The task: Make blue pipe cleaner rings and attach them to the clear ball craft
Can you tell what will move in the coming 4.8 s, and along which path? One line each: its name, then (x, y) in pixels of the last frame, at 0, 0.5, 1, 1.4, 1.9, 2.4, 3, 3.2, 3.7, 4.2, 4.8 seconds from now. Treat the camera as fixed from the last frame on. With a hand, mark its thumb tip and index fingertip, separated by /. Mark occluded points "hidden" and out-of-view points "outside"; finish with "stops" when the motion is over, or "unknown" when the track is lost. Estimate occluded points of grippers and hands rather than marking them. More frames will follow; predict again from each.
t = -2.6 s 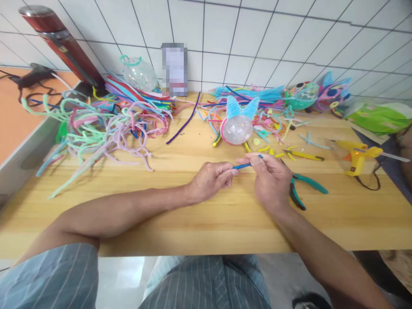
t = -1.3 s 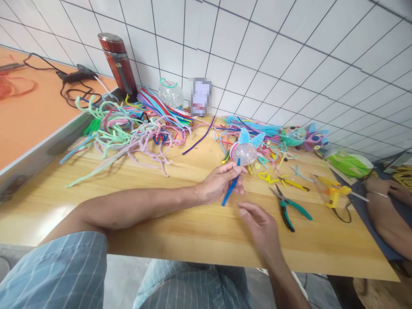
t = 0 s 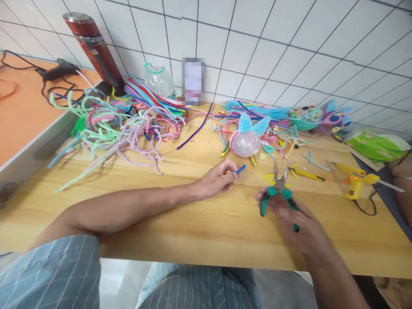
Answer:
blue pipe cleaner: (240, 170) (239, 171) (262, 197) (300, 183) (246, 181) (242, 178) (246, 184) (245, 185) (244, 187) (243, 188) (242, 191)
green-handled pliers: (280, 194) (359, 204) (341, 218) (324, 225) (302, 234) (260, 214) (258, 217) (260, 217) (262, 219) (262, 221) (262, 222)
bent yellow pipe cleaner: (270, 179) (270, 179) (289, 184) (291, 186) stops
left hand: (240, 175)/(235, 174) (239, 180)/(234, 176) (282, 194)/(283, 199) (322, 179)/(320, 182) (256, 193)/(254, 187) (248, 186)/(246, 189) (246, 189)/(243, 197) (243, 190)/(244, 189) (242, 193)/(241, 190) (241, 193)/(237, 192) (240, 197)/(237, 195)
right hand: (277, 207)/(269, 193) (341, 210)/(342, 198) (331, 226)/(320, 209) unknown

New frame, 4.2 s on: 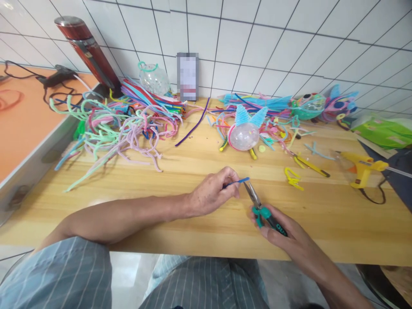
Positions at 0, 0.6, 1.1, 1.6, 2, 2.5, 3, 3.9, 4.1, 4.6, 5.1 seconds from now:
blue pipe cleaner: (241, 181) (240, 184) (246, 188) (248, 188) (246, 189) (245, 190) (245, 202) (250, 188) (248, 189) (250, 190) (250, 192)
green-handled pliers: (261, 213) (261, 214) (261, 214) (257, 212) (256, 213) (255, 215) (252, 215) (256, 208) (257, 209) (253, 212) (255, 214)
left hand: (239, 185)/(235, 185) (238, 190)/(235, 188) (241, 193)/(239, 199) (243, 197)/(240, 199) (243, 197)/(240, 198) (245, 196)/(242, 195) (247, 199)/(241, 194) (244, 191)/(244, 192) (244, 191)/(238, 195) (250, 191)/(242, 196) (251, 196)/(240, 199)
right hand: (258, 225)/(255, 222) (258, 226)/(254, 220) (263, 230)/(252, 218) (259, 228)/(246, 213) (258, 229)/(244, 213) (256, 227)/(243, 217) (252, 227)/(242, 217) (259, 223)/(244, 209) (263, 223)/(244, 210) (249, 228)/(240, 212) (256, 231)/(241, 214)

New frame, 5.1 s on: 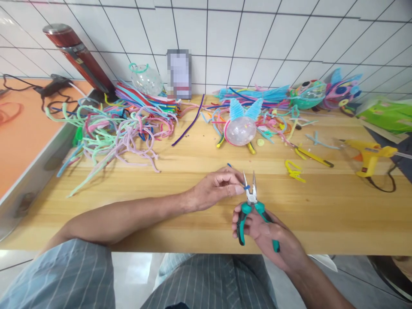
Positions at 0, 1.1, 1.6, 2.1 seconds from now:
left hand: (247, 191)/(238, 195) (250, 198)/(232, 201) (247, 199)/(229, 200) (247, 200)/(228, 200)

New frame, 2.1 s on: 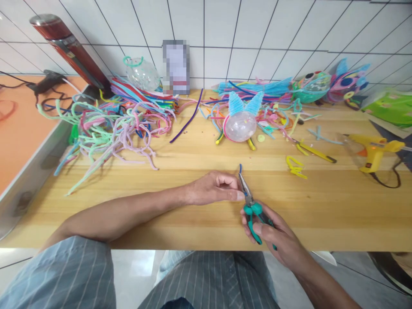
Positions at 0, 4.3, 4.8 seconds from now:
blue pipe cleaner: (244, 191) (227, 177) (228, 177)
left hand: (246, 198)/(227, 198) (226, 180)/(219, 180) (225, 177)/(216, 178)

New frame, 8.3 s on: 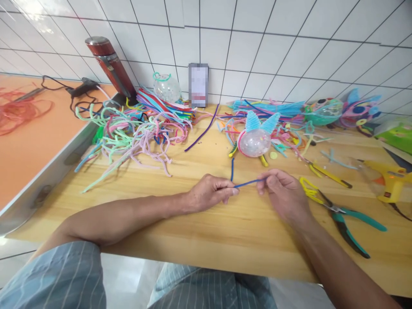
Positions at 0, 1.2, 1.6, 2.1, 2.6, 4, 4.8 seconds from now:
blue pipe cleaner: (248, 183) (255, 179) (258, 176) (251, 174) (247, 189) (249, 196) (232, 170)
left hand: (238, 193)/(226, 203) (242, 192)/(236, 198) (240, 187)/(230, 196) (230, 162)/(225, 171) (236, 177)/(237, 179) unknown
right hand: (262, 176)/(256, 178) (281, 164)/(274, 172) (283, 166)/(277, 172) (266, 179)/(264, 177) (262, 179)/(260, 176) (261, 181)/(263, 183) unknown

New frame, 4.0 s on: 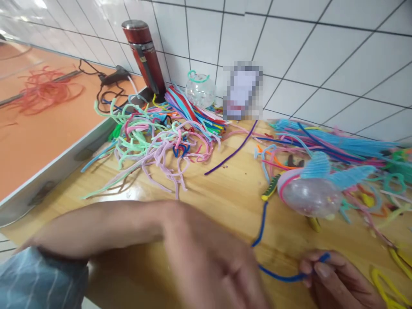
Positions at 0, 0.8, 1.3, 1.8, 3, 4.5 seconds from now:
blue pipe cleaner: (286, 279) (275, 243) (330, 281) outside (303, 287) (299, 306)

